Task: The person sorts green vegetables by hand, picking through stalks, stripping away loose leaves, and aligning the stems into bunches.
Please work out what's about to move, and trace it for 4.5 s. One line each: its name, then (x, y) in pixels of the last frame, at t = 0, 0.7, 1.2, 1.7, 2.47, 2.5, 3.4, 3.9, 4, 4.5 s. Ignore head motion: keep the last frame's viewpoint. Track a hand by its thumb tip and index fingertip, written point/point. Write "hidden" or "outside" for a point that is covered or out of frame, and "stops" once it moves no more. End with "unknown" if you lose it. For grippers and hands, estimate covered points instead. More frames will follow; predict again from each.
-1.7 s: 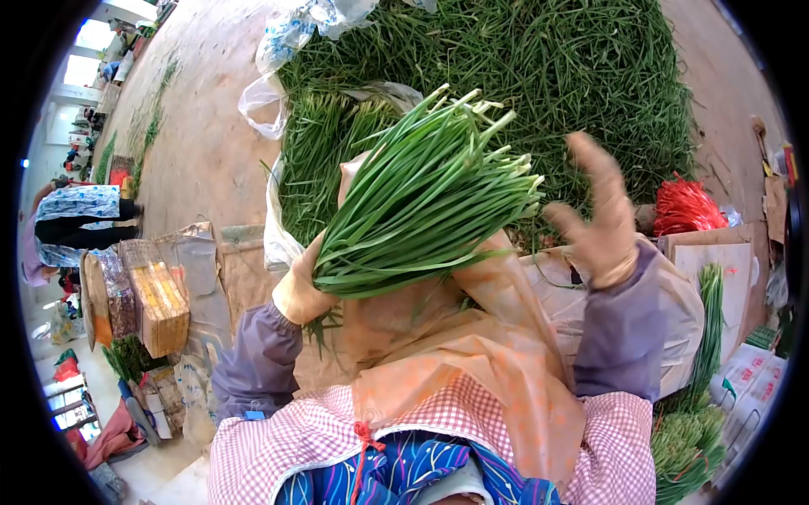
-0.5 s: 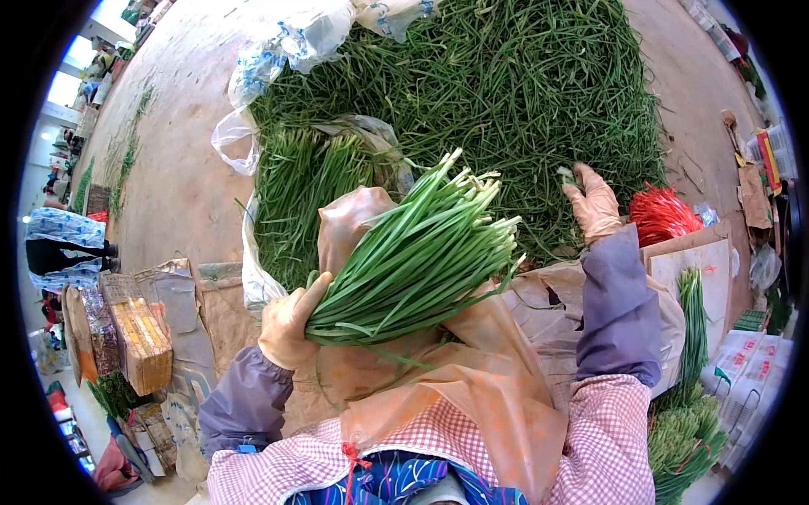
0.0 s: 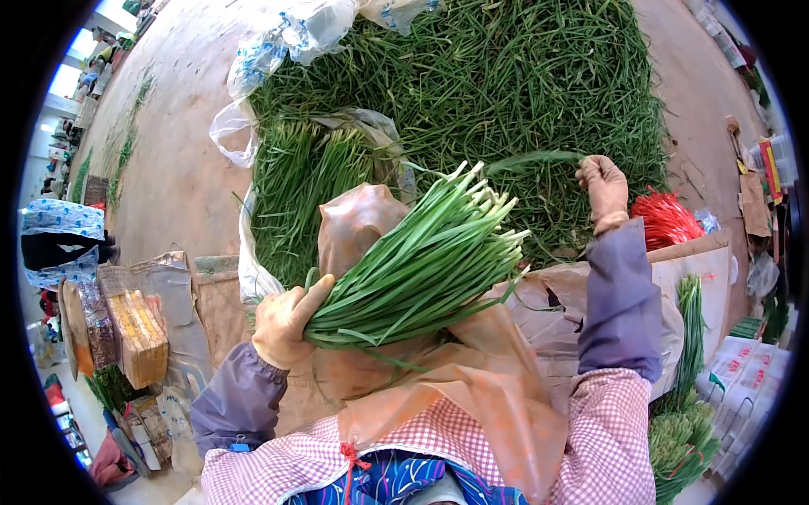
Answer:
bunch of green garlic chives: (412, 270) (426, 281) (418, 273) (421, 271) (392, 244) (393, 243) (391, 247) (388, 243) (386, 246) (389, 255)
left hand: (326, 319)/(331, 272) (329, 323)/(338, 276) (335, 321)/(331, 275) (343, 326)/(328, 278) (340, 329)/(326, 291) (341, 329)/(326, 292) (358, 334)/(345, 298) (346, 328)/(331, 291) (346, 330)/(330, 291) (338, 328)/(322, 294)
right hand: (581, 159)/(578, 161) (575, 156)/(561, 164) (575, 174)/(559, 179) (515, 218)/(500, 216) (512, 317)/(508, 297) (501, 331)/(498, 304) (395, 403)/(374, 396) (572, 249)/(559, 248) (627, 234)/(619, 223) (640, 224)/(631, 223)

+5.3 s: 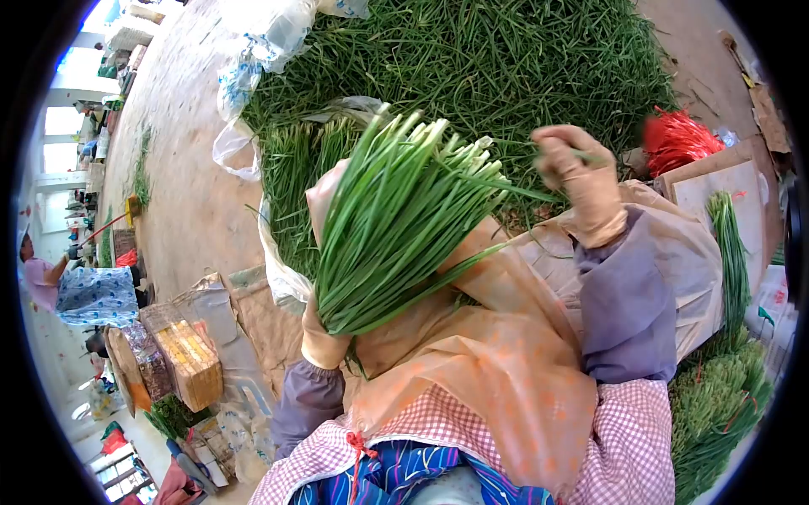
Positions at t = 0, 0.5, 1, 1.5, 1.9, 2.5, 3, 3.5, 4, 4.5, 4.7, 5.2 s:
bunch of green garlic chives: (394, 222) (397, 227) (407, 225) (403, 230) (392, 224) (399, 226) (405, 231) (400, 236) (395, 233) (400, 238) stops
right hand: (547, 136)/(533, 134) (461, 157)/(458, 150) (526, 133)/(523, 93) (531, 94)/(526, 102) (430, 151)/(426, 140) (469, 134)/(471, 131) (530, 145)/(524, 117) (457, 202)/(439, 181) (445, 181)/(430, 163) (607, 98)/(601, 99) (504, 170)/(490, 124) (512, 116)/(510, 129)

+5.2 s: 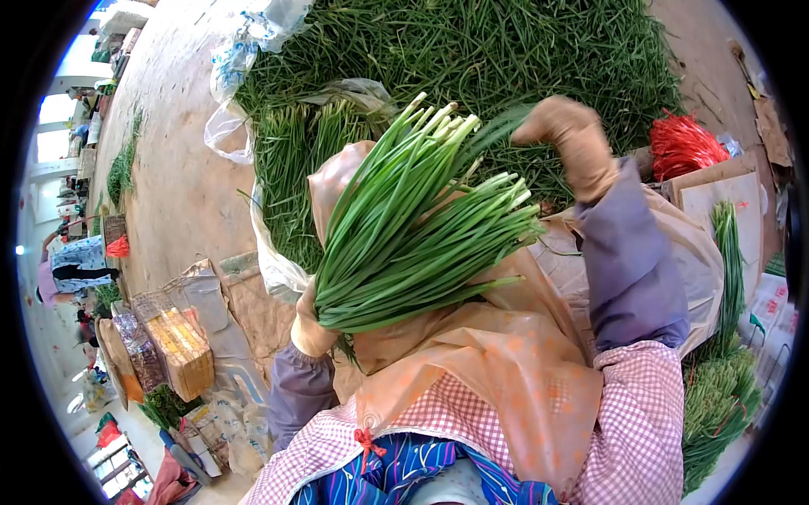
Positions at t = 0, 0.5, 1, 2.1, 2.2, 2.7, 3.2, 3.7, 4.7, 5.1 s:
bunch of green garlic chives: (404, 230) (405, 226) (404, 230) (389, 227) (391, 229) (391, 227) (390, 227) (389, 212) (468, 278) (484, 302)
left hand: (349, 302)/(338, 268) (350, 304)/(338, 269) (351, 307)/(336, 270) (350, 300)/(338, 276) (351, 300)/(340, 275) (351, 300)/(339, 274) (354, 299)/(342, 271) (340, 300)/(330, 274) (372, 401)/(389, 353) (500, 311)/(504, 202)
right hand: (533, 110)/(529, 123) (463, 168)/(459, 173) (602, 75)/(594, 80) (569, 131)/(559, 142) (592, 151)/(581, 161) (472, 316)/(478, 312) (484, 260)/(475, 245) (514, 281)/(504, 289) (517, 148)/(445, 153) (542, 165)/(469, 183)

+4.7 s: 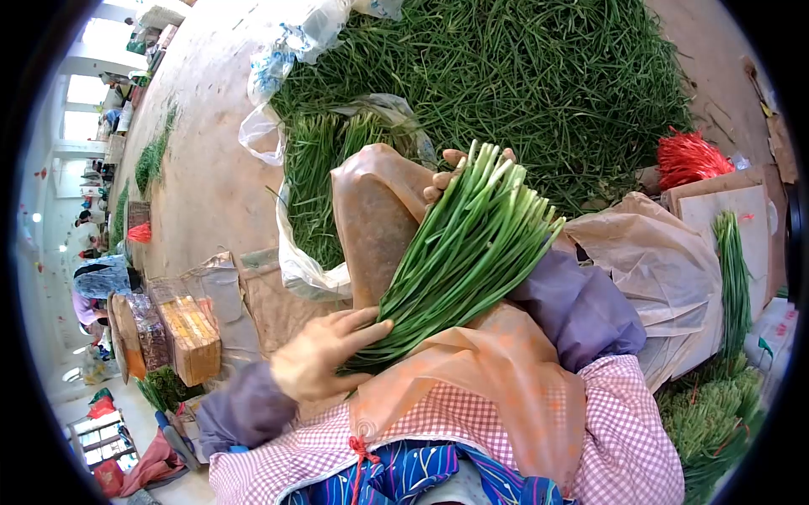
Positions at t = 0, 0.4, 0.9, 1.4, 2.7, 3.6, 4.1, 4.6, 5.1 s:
bunch of green garlic chives: (461, 259) (471, 277) (477, 283) (478, 284) (481, 281) (470, 279) (479, 268) (487, 277) (480, 273)
left hand: (365, 371)/(386, 324) (481, 277)/(495, 194) (498, 282)/(512, 235) (499, 280)/(503, 237) (498, 279)/(503, 234) (489, 273)/(500, 226) (489, 276)/(504, 224) (504, 279)/(522, 236) (506, 284)/(507, 222)
right hand: (512, 151)/(448, 152) (528, 161)/(462, 172) (528, 265)/(517, 200) (613, 142)/(606, 129) (525, 157)/(527, 156) (497, 226)/(497, 219) (713, 143)/(698, 136) (598, 136)/(548, 119) (566, 227)/(548, 189)

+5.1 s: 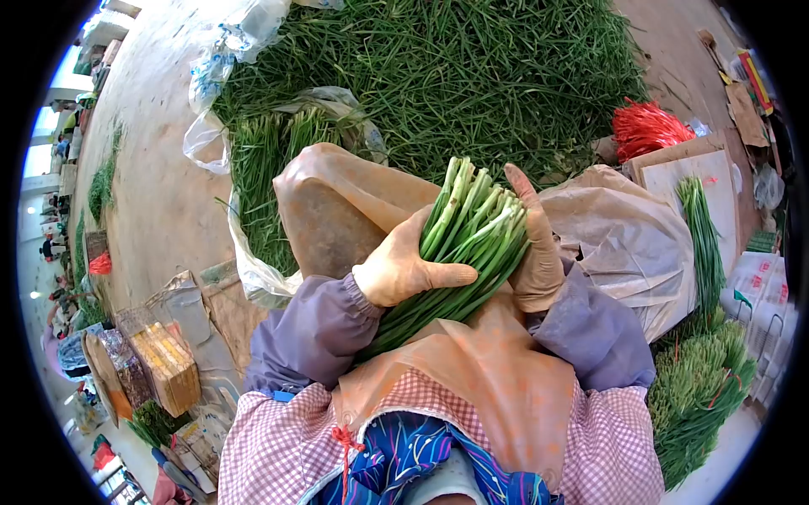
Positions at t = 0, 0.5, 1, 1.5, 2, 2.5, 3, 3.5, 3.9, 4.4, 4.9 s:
bunch of green garlic chives: (447, 265) (442, 268) (444, 269) (443, 255) (447, 272) (427, 283) (429, 284) (431, 297) (418, 286) (467, 255) (495, 225)
left hand: (478, 276)/(469, 208) (444, 225)/(466, 213) (457, 239)/(460, 213) (443, 220)/(457, 200) (491, 270)/(493, 205) (480, 236)/(494, 239) (435, 247)/(449, 216) (460, 268)/(464, 254) (120, 142)/(145, 109) (492, 227)/(502, 182) (272, 258)/(269, 215)
right hand: (534, 210)/(509, 171) (493, 212)/(487, 189) (480, 188)/(484, 184) (662, 97)/(641, 88) (539, 201)/(501, 157) (481, 197)/(462, 146) (491, 183)/(482, 154) (486, 183)/(477, 162) (504, 174)/(499, 160) (593, 145)/(585, 125) (667, 154)/(661, 130)

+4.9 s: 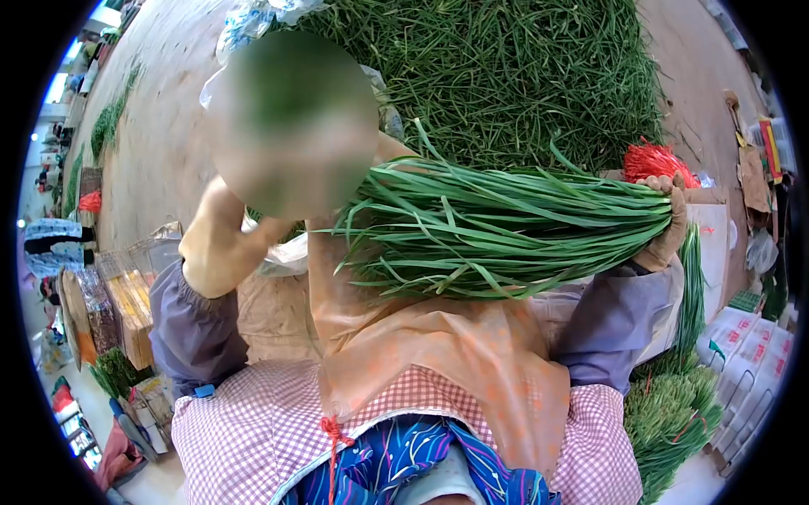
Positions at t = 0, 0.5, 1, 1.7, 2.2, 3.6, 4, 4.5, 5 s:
bunch of green garlic chives: (506, 227) (506, 234) (496, 236) (488, 232) (484, 221) (507, 194) (513, 196) (507, 195) (498, 201)
left hand: (295, 210)/(301, 166) (452, 238)/(441, 215) (477, 216)/(466, 206) (448, 191)/(447, 204) (444, 271)/(463, 235) (335, 204)/(326, 193) (405, 230)/(417, 207) (453, 237)/(440, 232) (459, 237)/(449, 230)
right hand: (676, 193)/(674, 172) (662, 190)/(659, 171) (646, 183)/(643, 166) (626, 178)/(623, 168) (612, 172)/(608, 170) (663, 189)/(660, 182) (660, 188)/(656, 187) (651, 185)/(646, 185) (641, 182)/(635, 184)

